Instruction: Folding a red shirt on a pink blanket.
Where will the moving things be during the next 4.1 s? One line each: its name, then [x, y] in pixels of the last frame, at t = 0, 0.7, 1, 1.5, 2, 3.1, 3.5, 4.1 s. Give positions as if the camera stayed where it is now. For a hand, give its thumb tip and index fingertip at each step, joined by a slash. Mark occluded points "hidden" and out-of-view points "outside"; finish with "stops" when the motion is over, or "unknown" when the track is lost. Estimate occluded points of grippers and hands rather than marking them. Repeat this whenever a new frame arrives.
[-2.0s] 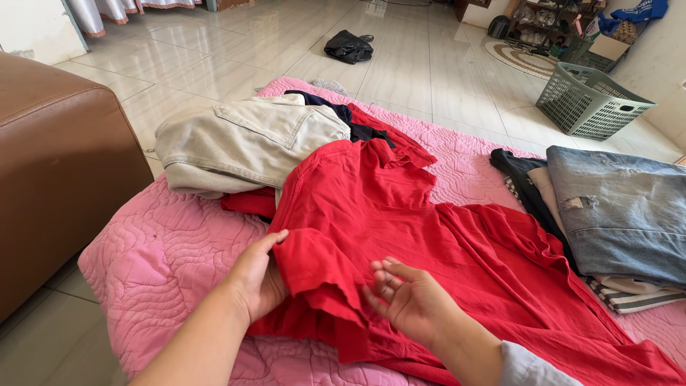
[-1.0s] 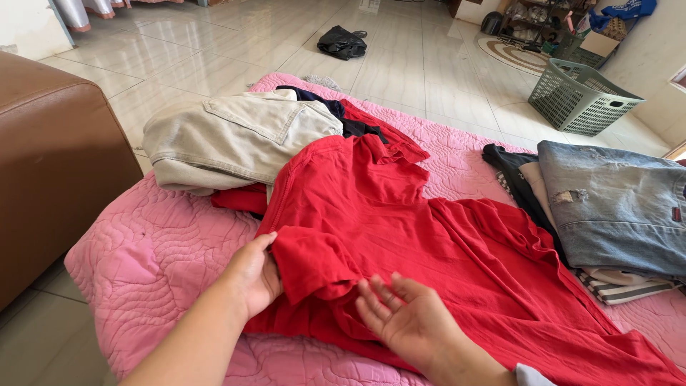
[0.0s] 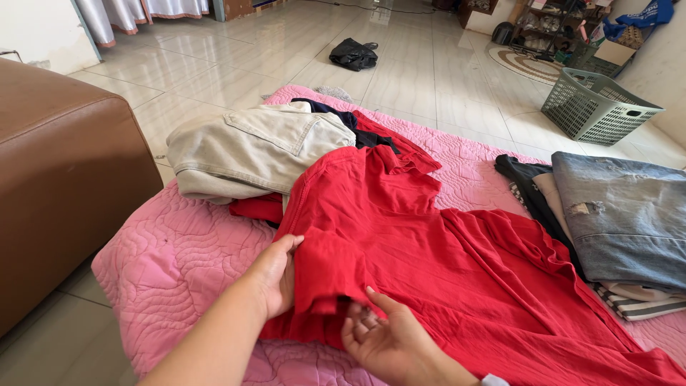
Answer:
red T-shirt with white logo: [418, 268] [414, 269] [411, 268] [414, 266] [413, 267] [417, 273] [417, 272] [404, 262]
left hand: [301, 233]/[330, 246] [313, 261]/[296, 238] [310, 236]/[297, 215] [347, 227]/[351, 215] [292, 262]/[291, 260] [272, 257]/[251, 232] [233, 286]/[223, 294] [251, 283]/[247, 275]
right hand: [375, 289]/[356, 302] [383, 295]/[368, 288] [402, 288]/[391, 276] [366, 296]/[370, 266] [390, 231]/[405, 212] [356, 382]/[347, 304] [340, 363]/[331, 297] [325, 297]/[328, 246]

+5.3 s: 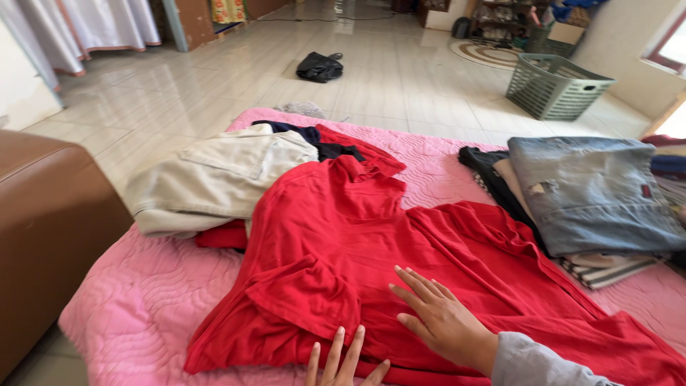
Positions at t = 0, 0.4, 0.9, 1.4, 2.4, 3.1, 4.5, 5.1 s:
red T-shirt with white logo: [391, 273] [412, 282] [406, 274] [398, 276] [399, 280] [412, 253] [431, 307] [427, 310]
left hand: [380, 370]/[387, 350] [396, 347]/[406, 305] [393, 291]/[389, 252] [392, 298]/[391, 254] [366, 219]/[364, 209] [342, 148]/[348, 147] [289, 218]/[283, 241] [264, 229]/[261, 246]
right hand: [400, 320]/[391, 285] [433, 336]/[432, 292] [497, 261]/[500, 244] [487, 226]/[497, 223] [517, 196]/[515, 190] [556, 186]/[553, 185] [407, 368]/[392, 334] [394, 376]/[385, 342]

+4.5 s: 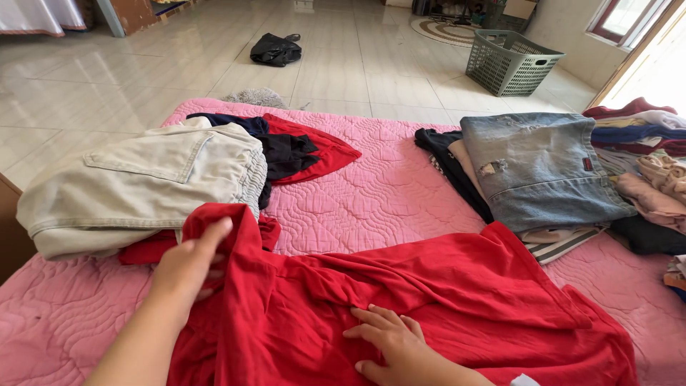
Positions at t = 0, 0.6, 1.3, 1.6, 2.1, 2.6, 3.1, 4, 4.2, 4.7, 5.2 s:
red T-shirt with white logo: [386, 306] [381, 309] [377, 311] [373, 314] [383, 313] [374, 311] [373, 311] [374, 311] [372, 302] [385, 304] [388, 312]
left hand: [225, 228]/[224, 251] [201, 241]/[202, 259] [219, 319]/[237, 291] [260, 316]/[253, 297] [238, 280]/[236, 272] [284, 318]/[278, 295] [267, 258]/[269, 259] [339, 340]/[346, 281] [398, 354]/[411, 306] [444, 376]/[444, 324] [409, 352]/[407, 314]
right hand: [364, 371]/[349, 336] [351, 382]/[340, 347] [371, 293]/[358, 292] [379, 294]/[379, 295] [395, 284]/[381, 266] [398, 297]/[402, 299] [385, 271]/[376, 256] [489, 277]/[508, 262] [507, 257]/[533, 254] [525, 281]/[533, 282] [548, 272]/[536, 273]

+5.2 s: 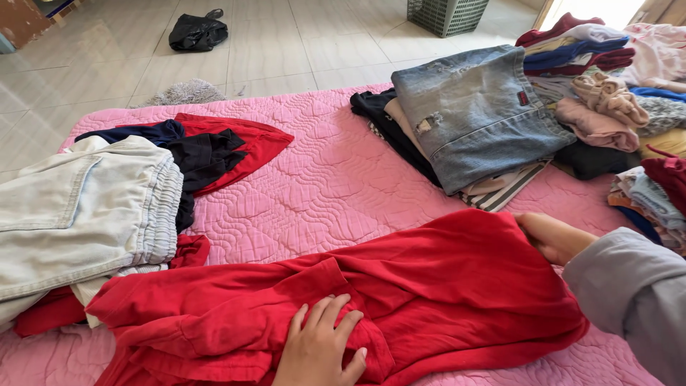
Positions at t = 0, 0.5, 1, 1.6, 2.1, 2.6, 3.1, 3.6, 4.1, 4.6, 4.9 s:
red T-shirt with white logo: [348, 303] [348, 309] [359, 304] [343, 301] [338, 302] [461, 273] [382, 300] [354, 307] [366, 142] [354, 259] [354, 277]
left hand: [362, 352]/[356, 311] [296, 297]/[281, 265] [246, 303]/[228, 273] [291, 307]/[279, 264] [390, 330]/[397, 295] [319, 295]/[338, 281] [304, 292]/[310, 285] [258, 323]/[241, 296] [286, 263]/[313, 248] [271, 318]/[275, 313] [282, 333]/[284, 307]
right hand: [506, 220]/[496, 223] [518, 208]/[506, 209] [606, 182]/[596, 184] [541, 197]/[559, 219] [497, 252]/[520, 251] [627, 172]/[614, 175] [411, 211]/[392, 200] [440, 279]/[462, 236] [383, 54]/[378, 16] outside/[327, 354] [378, 313]/[400, 277]

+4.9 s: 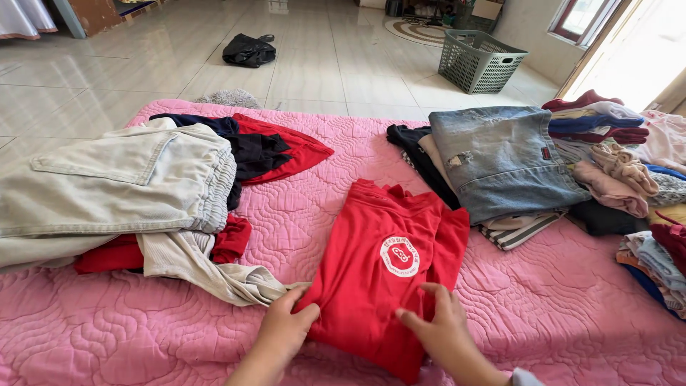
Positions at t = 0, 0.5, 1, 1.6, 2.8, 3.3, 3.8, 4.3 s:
red T-shirt with white logo: [386, 273] [373, 299] [373, 292] [402, 245] [393, 281] outside [364, 255] [379, 237]
left hand: [317, 309]/[318, 289] [302, 291]/[303, 278] [382, 250]/[389, 234] [280, 189]/[302, 158] [359, 353]/[352, 328] outside [282, 312]/[286, 295] [445, 318]/[438, 290]
right hand: [402, 310]/[426, 282] [413, 236]/[410, 239] [411, 233]/[387, 188] [577, 109]/[566, 126] [487, 136]/[480, 117] outside [502, 307]/[486, 298] [531, 191]/[521, 189]

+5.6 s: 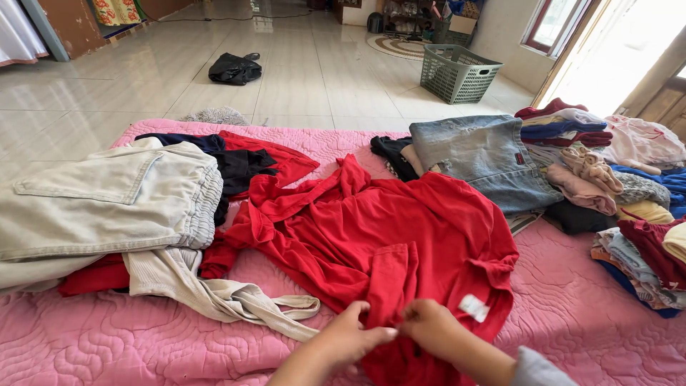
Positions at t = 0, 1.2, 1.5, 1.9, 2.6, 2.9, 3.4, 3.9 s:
red T-shirt with white logo: [386, 252] [319, 228] [322, 233] [326, 246] [304, 266] [302, 273] [320, 315] [348, 82]
left hand: [394, 333]/[365, 306] [324, 270]/[327, 257] [290, 253]/[292, 238] [277, 328]/[296, 297] [347, 307]/[347, 310] [261, 280]/[302, 271] [151, 216]/[171, 225] outside
right hand: [400, 328]/[403, 321] [374, 245]/[376, 229] [430, 247]/[419, 225] [492, 229]/[482, 231] [365, 274]/[338, 256] [354, 280]/[338, 268] [449, 357]/[417, 340] [555, 32]/[562, 16]

